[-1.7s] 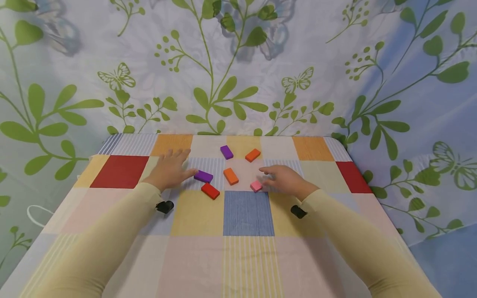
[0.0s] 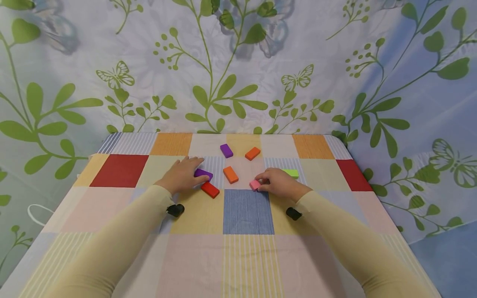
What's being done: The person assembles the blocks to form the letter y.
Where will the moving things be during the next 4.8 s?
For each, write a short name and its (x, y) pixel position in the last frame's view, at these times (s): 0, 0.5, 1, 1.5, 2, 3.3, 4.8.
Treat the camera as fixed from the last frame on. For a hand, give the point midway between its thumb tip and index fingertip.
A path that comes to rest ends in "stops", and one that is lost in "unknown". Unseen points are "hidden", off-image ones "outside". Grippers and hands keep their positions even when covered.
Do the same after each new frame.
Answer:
right hand: (260, 186) (258, 186) (255, 188) (252, 187) (252, 188) (291, 170) (288, 174)

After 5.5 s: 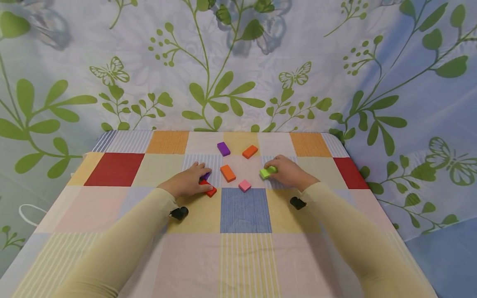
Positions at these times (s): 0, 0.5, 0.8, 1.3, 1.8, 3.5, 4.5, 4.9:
lime green block: (268, 172) (262, 174) (260, 174) (257, 176) (255, 177) stops
right hand: (271, 173) (265, 176) (263, 177) (260, 179) (259, 180) (256, 181) (256, 180) (258, 175)

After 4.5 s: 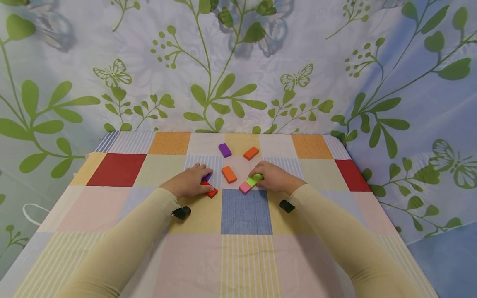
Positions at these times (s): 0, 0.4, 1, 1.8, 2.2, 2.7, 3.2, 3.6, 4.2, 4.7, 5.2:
orange block: (251, 153) (251, 153) (251, 153) (251, 153) (251, 153) (250, 153) (250, 154) (250, 154) (250, 154) (255, 155) (263, 159)
left hand: (216, 181) (224, 181) (248, 190) stops
right hand: (257, 182) (259, 176) (264, 169) (266, 161) (261, 157) (256, 154) (253, 156) (251, 156) (252, 155) (256, 156) (265, 160)

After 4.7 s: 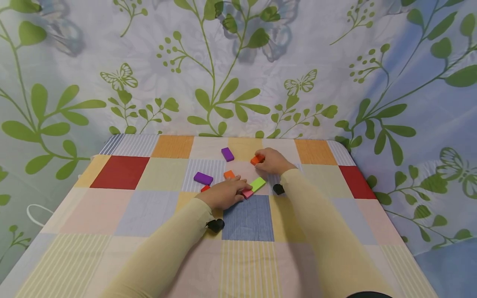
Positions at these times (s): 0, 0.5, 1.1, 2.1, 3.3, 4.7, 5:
orange block: (257, 159) (265, 164) (270, 170) (268, 174) stops
right hand: (259, 161) (267, 165) (272, 172) (271, 176) stops

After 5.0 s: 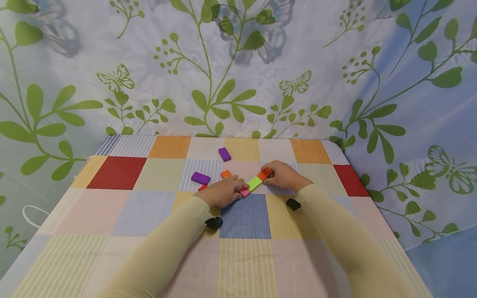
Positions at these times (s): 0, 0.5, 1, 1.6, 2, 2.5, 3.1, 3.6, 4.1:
left hand: (250, 193) (249, 192) (249, 192) (247, 188) (232, 176) (225, 175) (228, 176) (231, 177) (232, 177)
right hand: (266, 178) (264, 177) (263, 180) (263, 187) (264, 187) stops

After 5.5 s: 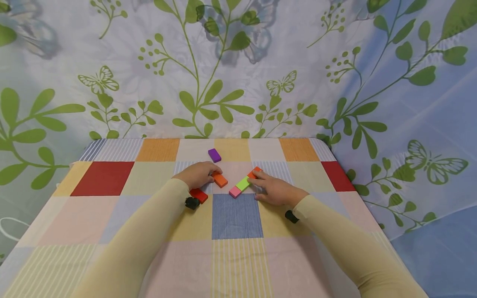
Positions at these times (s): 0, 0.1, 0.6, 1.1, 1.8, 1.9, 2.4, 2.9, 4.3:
left hand: (221, 177) (221, 177) (224, 177) (228, 177) (230, 178) (230, 179) (230, 179) (230, 179) (216, 158)

